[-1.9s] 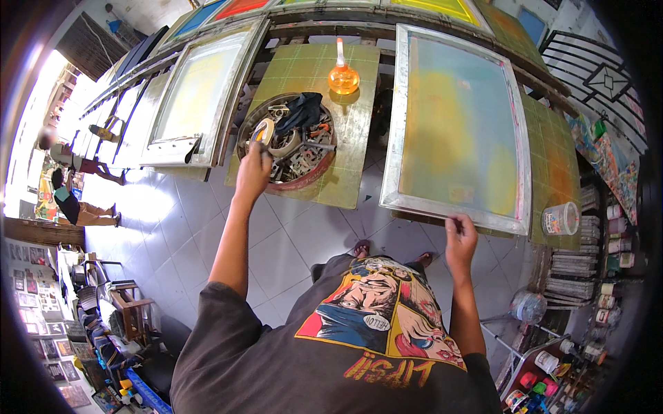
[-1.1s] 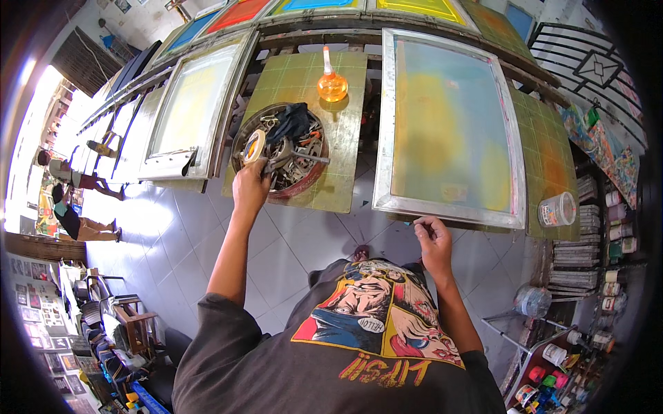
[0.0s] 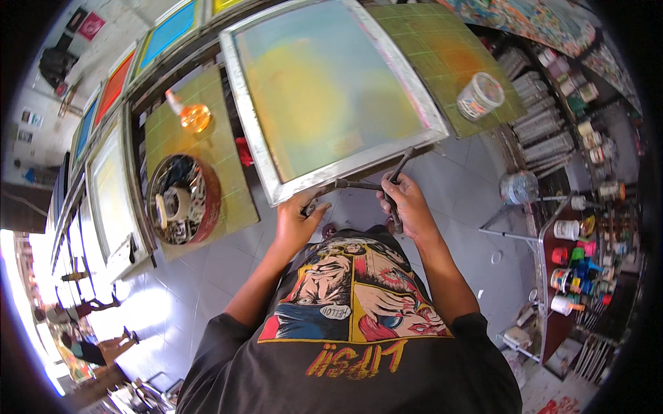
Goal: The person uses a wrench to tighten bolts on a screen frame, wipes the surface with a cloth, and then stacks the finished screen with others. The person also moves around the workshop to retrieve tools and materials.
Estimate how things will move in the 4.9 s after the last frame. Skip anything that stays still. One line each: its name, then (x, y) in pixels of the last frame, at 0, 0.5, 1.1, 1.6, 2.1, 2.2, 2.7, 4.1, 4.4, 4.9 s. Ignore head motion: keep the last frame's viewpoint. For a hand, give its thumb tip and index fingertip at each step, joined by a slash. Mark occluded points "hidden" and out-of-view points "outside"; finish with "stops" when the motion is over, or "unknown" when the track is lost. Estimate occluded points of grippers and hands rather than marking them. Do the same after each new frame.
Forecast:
Y-shaped socket wrench: (385, 187) (470, 194) (451, 193) (448, 191) (451, 193) (452, 195) (456, 196) (461, 202) (454, 196) (450, 191)
small metal spanner: (312, 203) (354, 170) (359, 155) (357, 153) (361, 157) (362, 159) (370, 155) (428, 164) (422, 164) (423, 160)
left hand: (326, 206)/(321, 191) (367, 170)/(367, 169) (372, 156)/(371, 158) (367, 160)/(362, 154) (371, 172)/(363, 155) (371, 172)/(363, 155) (377, 168)/(373, 150) (442, 178)/(437, 172) (435, 176)/(429, 166) (435, 171)/(432, 162)
right hand: (385, 182)/(384, 183) (469, 187)/(465, 186) (453, 187)/(449, 192) (450, 186)/(446, 190) (450, 189)/(449, 185) (450, 191)/(449, 187) (455, 195)/(450, 193) (461, 196)/(456, 196) (457, 187)/(449, 188) (454, 183)/(446, 184)

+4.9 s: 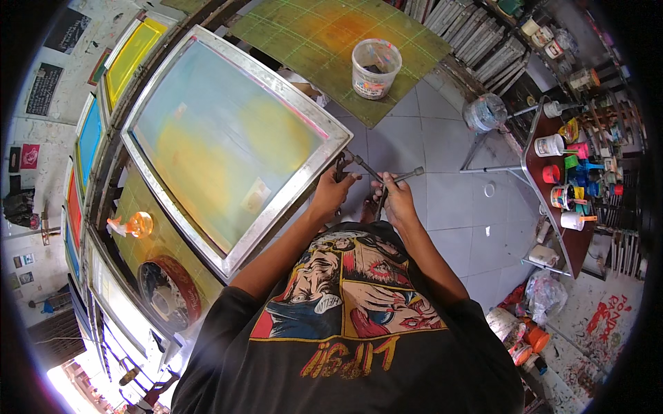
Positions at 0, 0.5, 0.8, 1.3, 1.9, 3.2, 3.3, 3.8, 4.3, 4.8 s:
Y-shaped socket wrench: (386, 183) (396, 191) (403, 186) (387, 195) (384, 185) (382, 183) stops
small metal spanner: (341, 169) (351, 185) (366, 196) (340, 166) (341, 164) (269, 203) (271, 205) (305, 184) (336, 149) (333, 128)
left hand: (356, 176)/(353, 164) (366, 197)/(362, 191) (378, 214)/(377, 209) (358, 173)/(359, 178) (353, 164)/(354, 167) (284, 216)/(269, 205) (286, 218)/(271, 206) (311, 193)/(310, 184) (327, 153)/(331, 148) (339, 132)/(339, 124)
right hand: (386, 173)/(380, 176) (400, 180)/(390, 179) (409, 177)/(403, 174) (386, 193)/(382, 188) (383, 182)/(377, 178) (380, 181)/(374, 175) (380, 183)/(375, 177) (378, 181)/(373, 175) stops

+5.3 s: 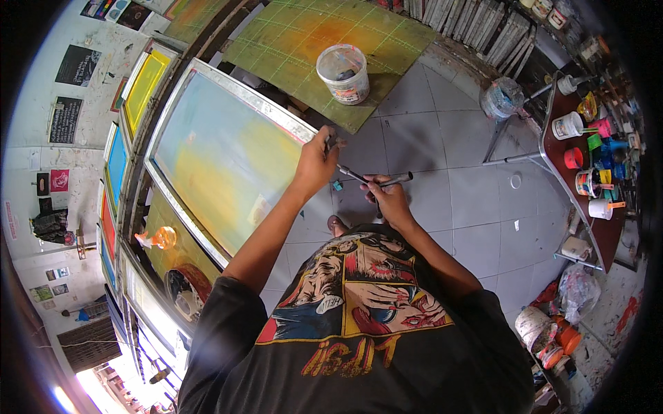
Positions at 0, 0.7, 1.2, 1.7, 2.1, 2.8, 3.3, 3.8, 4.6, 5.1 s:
small metal spanner: (330, 144) (325, 150) (347, 129) (338, 145) (341, 152) (332, 148) (333, 167) (339, 145) (368, 123) (349, 150)
left hand: (336, 148)/(334, 140) (332, 154)/(325, 149) (348, 140)/(344, 127) (341, 152)/(337, 138) (349, 149)/(344, 149) (340, 143)/(343, 151) (323, 162)/(328, 182) (339, 130)/(342, 149) (378, 123)/(364, 138) (361, 127)/(353, 143)

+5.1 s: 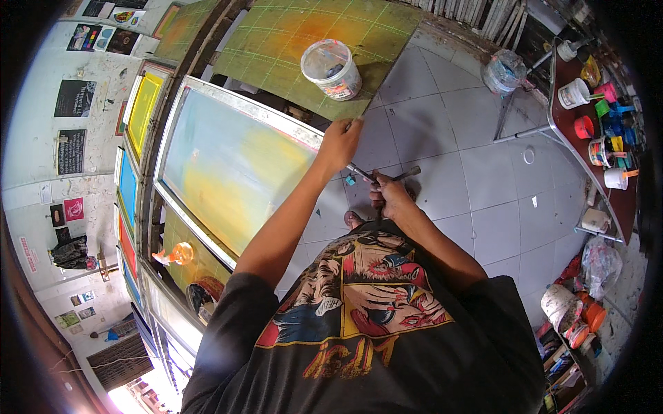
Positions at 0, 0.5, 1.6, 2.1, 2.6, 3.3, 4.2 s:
Y-shaped socket wrench: (380, 183) (381, 180) (384, 175) (390, 178) (395, 185) (292, 253) (287, 300)
small metal spanner: (349, 146) (333, 179) (332, 189) (338, 191) (344, 215) (297, 253) hidden
left hand: (357, 122)/(352, 139) (345, 174)/(337, 165) (347, 205)/(331, 176) (353, 208)/(334, 178) (354, 214)/(348, 206) (282, 248)/(293, 248) (279, 295)/(288, 296)
right hand: (374, 171)/(370, 181) (377, 168)/(372, 178) (378, 166)/(375, 177) (384, 168)/(381, 179) (380, 183)/(382, 186) (355, 154)/(353, 165) (352, 151)/(361, 151)

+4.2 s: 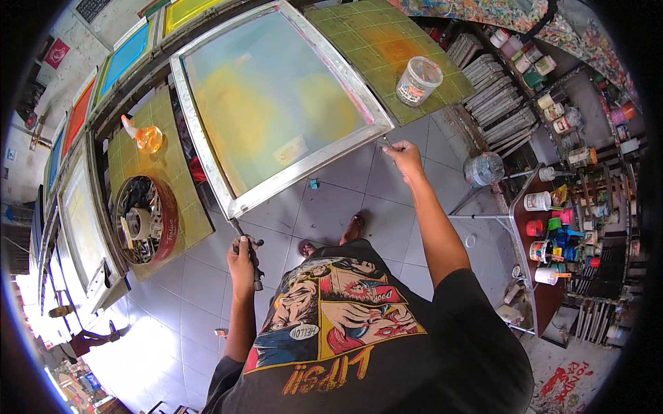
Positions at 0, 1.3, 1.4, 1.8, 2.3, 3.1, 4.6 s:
Y-shaped socket wrench: (250, 246) (141, 207) (141, 207) hidden hidden hidden hidden
left hand: (243, 237)/(252, 243) (149, 214)/(137, 204) (150, 214)/(135, 201) (169, 181)/(148, 174) (376, 145)/(380, 123) stops
right hand: (386, 144)/(389, 149) (395, 147)/(390, 154) (394, 148)/(388, 155) (390, 150)/(384, 159) (385, 153)/(380, 160) (381, 157)/(382, 162) (379, 160)/(383, 158)

